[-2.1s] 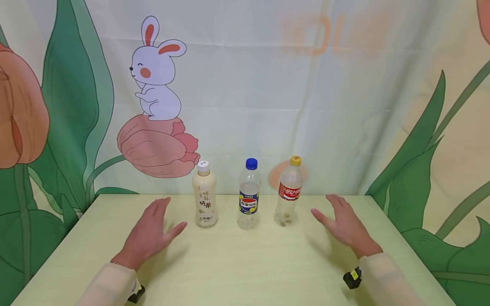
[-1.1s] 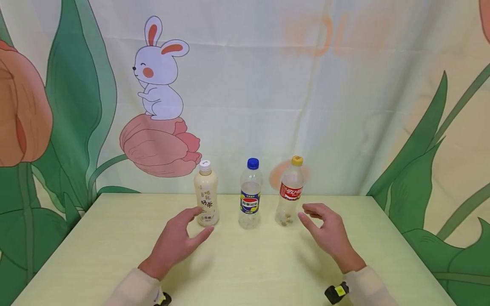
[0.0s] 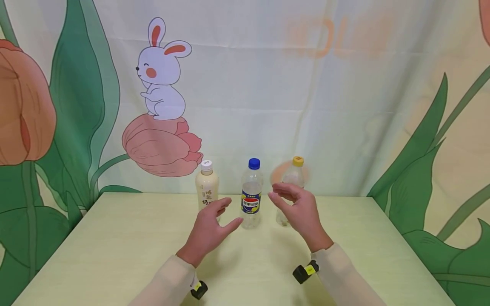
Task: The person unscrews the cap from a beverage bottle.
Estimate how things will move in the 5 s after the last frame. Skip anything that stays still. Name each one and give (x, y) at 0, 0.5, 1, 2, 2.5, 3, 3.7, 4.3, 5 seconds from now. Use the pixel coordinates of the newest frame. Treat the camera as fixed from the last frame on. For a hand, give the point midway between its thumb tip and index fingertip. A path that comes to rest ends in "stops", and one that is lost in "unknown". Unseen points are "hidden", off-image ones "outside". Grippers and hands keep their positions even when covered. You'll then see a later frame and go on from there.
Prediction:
clear Pepsi bottle with blue label: (251, 198) (251, 198) (251, 198) (251, 198) (251, 196) (250, 196) (251, 201) (254, 211) (253, 223)
blue bottle cap: (254, 163) (254, 163) (254, 163) (254, 163) (254, 163) (254, 163) (255, 165) (258, 171) (259, 180)
left hand: (233, 203) (238, 196) (240, 192) (246, 188) (248, 190) (247, 190) (248, 193) (252, 201) (251, 213)
right hand: (262, 186) (255, 175) (252, 164) (245, 159) (246, 160) (245, 160) (246, 163) (247, 168) (248, 179)

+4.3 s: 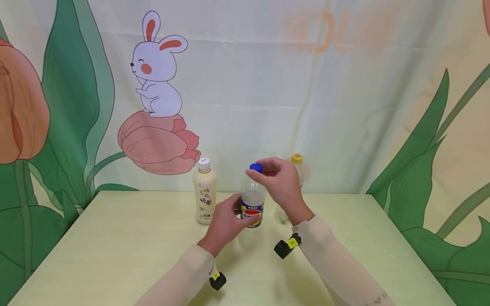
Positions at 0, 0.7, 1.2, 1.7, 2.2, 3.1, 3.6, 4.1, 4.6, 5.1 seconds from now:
clear Pepsi bottle with blue label: (252, 209) (251, 221) (251, 226) (252, 228) (252, 231) (252, 236) (251, 232) stops
blue bottle cap: (256, 169) (257, 179) (257, 182) (258, 184) stops
left hand: (250, 199) (250, 211) (250, 214) (251, 216) (252, 219) stops
right hand: (245, 167) (246, 177) (246, 180) (246, 182) stops

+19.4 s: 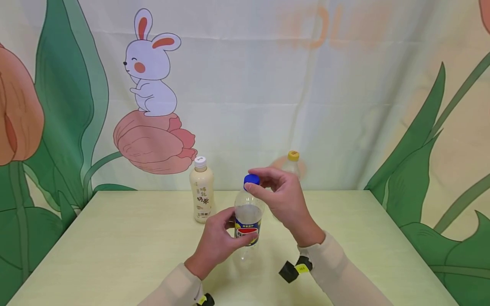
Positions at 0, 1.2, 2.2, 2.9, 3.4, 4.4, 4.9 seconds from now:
clear Pepsi bottle with blue label: (247, 226) (244, 210) (245, 194) stops
blue bottle cap: (252, 180) (254, 190) (247, 229) (244, 238) stops
left hand: (247, 214) (244, 200) (244, 188) (243, 186) (242, 185) (242, 188) (240, 189)
right hand: (242, 176) (245, 187) (240, 222) (238, 230) (237, 231) (237, 232) (238, 224)

